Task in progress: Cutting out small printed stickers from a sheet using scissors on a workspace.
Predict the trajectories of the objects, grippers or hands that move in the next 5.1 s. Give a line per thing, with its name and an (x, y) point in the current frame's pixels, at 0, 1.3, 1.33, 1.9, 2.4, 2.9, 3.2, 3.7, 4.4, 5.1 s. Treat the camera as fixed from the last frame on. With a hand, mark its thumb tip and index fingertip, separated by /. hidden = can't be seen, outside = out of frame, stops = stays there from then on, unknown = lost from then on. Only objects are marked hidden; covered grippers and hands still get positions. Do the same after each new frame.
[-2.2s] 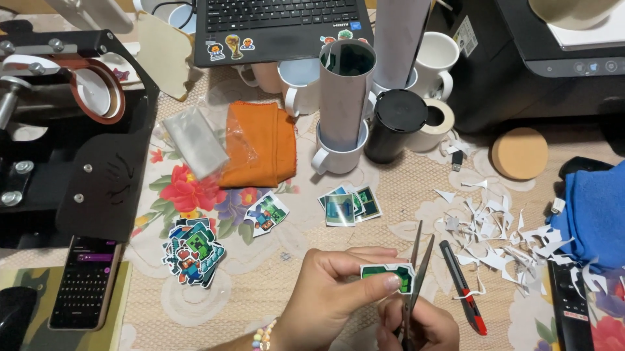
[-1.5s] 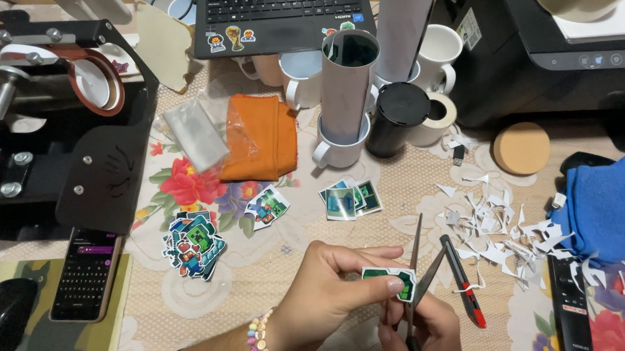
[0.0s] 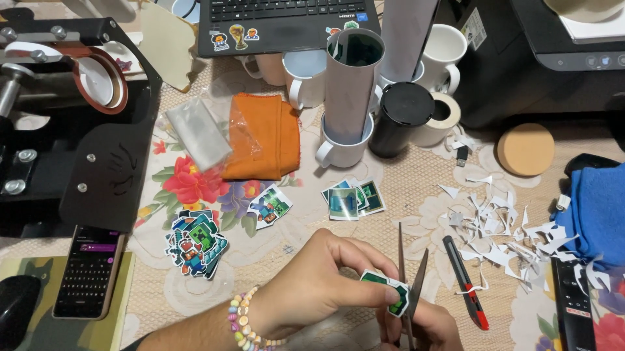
green Minecraft creeper sticker: (387, 292) (389, 295) (389, 295) (378, 294) (385, 283) (392, 269) (393, 269) (392, 270) (393, 278) (392, 287)
left hand: (399, 297)/(390, 298) (398, 299)/(395, 294) (398, 299)/(396, 294) (385, 305)/(377, 300) (395, 298)/(393, 296) (407, 279)/(384, 309) (407, 280)/(392, 309) (407, 282)/(391, 311) (400, 291)/(390, 299) (390, 306)/(374, 302)
right hand: (372, 341)/(381, 308) (378, 329)/(390, 292) (378, 330)/(385, 294) (390, 335)/outside (381, 331)/(381, 332) (375, 320)/(394, 328) (376, 322)/(390, 324) (375, 320)/(391, 323) (374, 331)/(397, 336) (395, 346)/outside

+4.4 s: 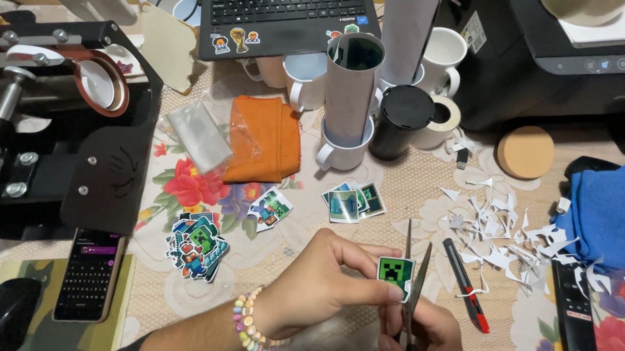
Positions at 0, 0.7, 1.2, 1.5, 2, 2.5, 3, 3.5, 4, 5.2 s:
green Minecraft creeper sticker: (394, 280) (392, 289) (396, 291) (397, 287) (394, 284) (389, 285) (411, 275) (412, 276) (408, 276) (411, 282)
left hand: (401, 293)/(391, 301) (391, 309)/(375, 304) (389, 302)/(384, 297) (390, 299)/(386, 293) (391, 295)/(383, 286) (391, 293)/(384, 291) (394, 282)/(394, 285) (398, 279)/(391, 301) (394, 282)/(389, 304) (402, 282)/(396, 279)
right hand: (375, 333)/(398, 338) (396, 349)/outside (393, 349)/outside (387, 347)/outside (388, 343)/(396, 348) (391, 333)/(394, 347) (377, 329)/(398, 334) (378, 328)/(393, 337) (376, 329)/(395, 338) (371, 337)/(398, 342)

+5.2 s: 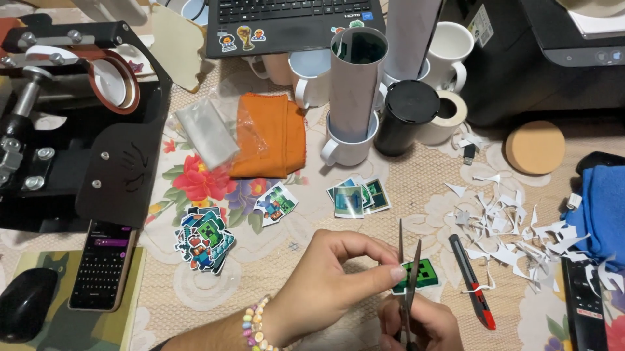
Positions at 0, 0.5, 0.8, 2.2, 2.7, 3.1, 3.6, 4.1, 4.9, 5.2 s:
metal scissors with black handles: (407, 302) (409, 306) (414, 303) (405, 293) (408, 294) (404, 297) (403, 295) (413, 290) stops
green Minecraft creeper sticker: (413, 276) (414, 278) (408, 275) (396, 265) (396, 275) (389, 279) (387, 277) (405, 276) stops
left hand: (404, 275)/(398, 273) (403, 277)/(399, 277) (403, 278)/(395, 281) (400, 254)/(395, 250) (396, 259)/(392, 261) (395, 266)/(386, 267) (393, 264)/(387, 266) (403, 264)/(399, 266) (399, 265)/(396, 262) (397, 261)/(394, 261)
right hand: (374, 331)/(401, 337) (377, 335)/(401, 336) (380, 332)/(405, 333) (376, 319)/(397, 325) (377, 322)/(398, 323) (373, 324)/(393, 325) (373, 324)/(394, 326) (382, 311)/(399, 320) (386, 304)/(383, 290) (387, 310)/(384, 306)

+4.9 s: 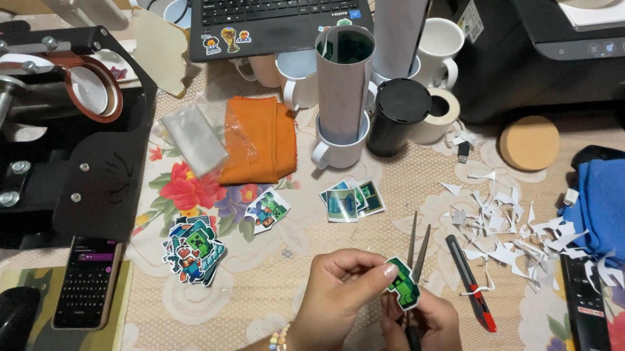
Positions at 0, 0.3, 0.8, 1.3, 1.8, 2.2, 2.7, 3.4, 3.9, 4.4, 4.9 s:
metal scissors with black handles: (410, 294) (409, 296) (406, 296) (404, 295) (406, 296) (404, 296) (403, 293) (409, 293) (412, 296) (411, 308) (407, 312)
green Minecraft creeper sticker: (401, 283) (399, 283) (391, 280) (388, 278) (390, 281) (388, 281) (387, 279) (395, 288) (396, 292) (383, 294) (379, 294)
left hand: (393, 271)/(391, 267) (392, 267)/(389, 267) (391, 264)/(386, 265) (395, 267)/(390, 267) (396, 272)/(399, 267) (394, 272)/(397, 269) (394, 270)/(395, 268) (401, 280)/(402, 276) (402, 283)/(401, 283) (396, 291)/(396, 289) (394, 293)/(394, 290)
right hand: (383, 310)/(379, 295) (383, 317)/(381, 313) (381, 320)/(384, 296) (382, 320)/(388, 290) (381, 321)/(394, 286) (380, 316)/(380, 292) (386, 306)/(388, 283) (384, 310)/(398, 277) (385, 313)/(404, 278) (375, 332)/(408, 342) (393, 340)/outside

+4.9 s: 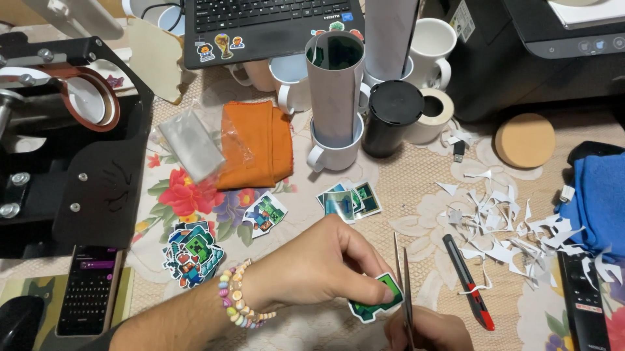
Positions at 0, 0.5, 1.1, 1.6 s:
metal scissors with black handles: (407, 314) (432, 306) (417, 263) (418, 234)
green Minecraft creeper sticker: (377, 297) (381, 293) (256, 253) (214, 242)
left hand: (392, 297)/(392, 293) (396, 291)/(385, 287) (249, 250)/(253, 254) (208, 242)/(211, 248)
right hand: (393, 342)/outside (397, 327)/(421, 342) (400, 281)/(408, 289) (399, 253)/(402, 253)

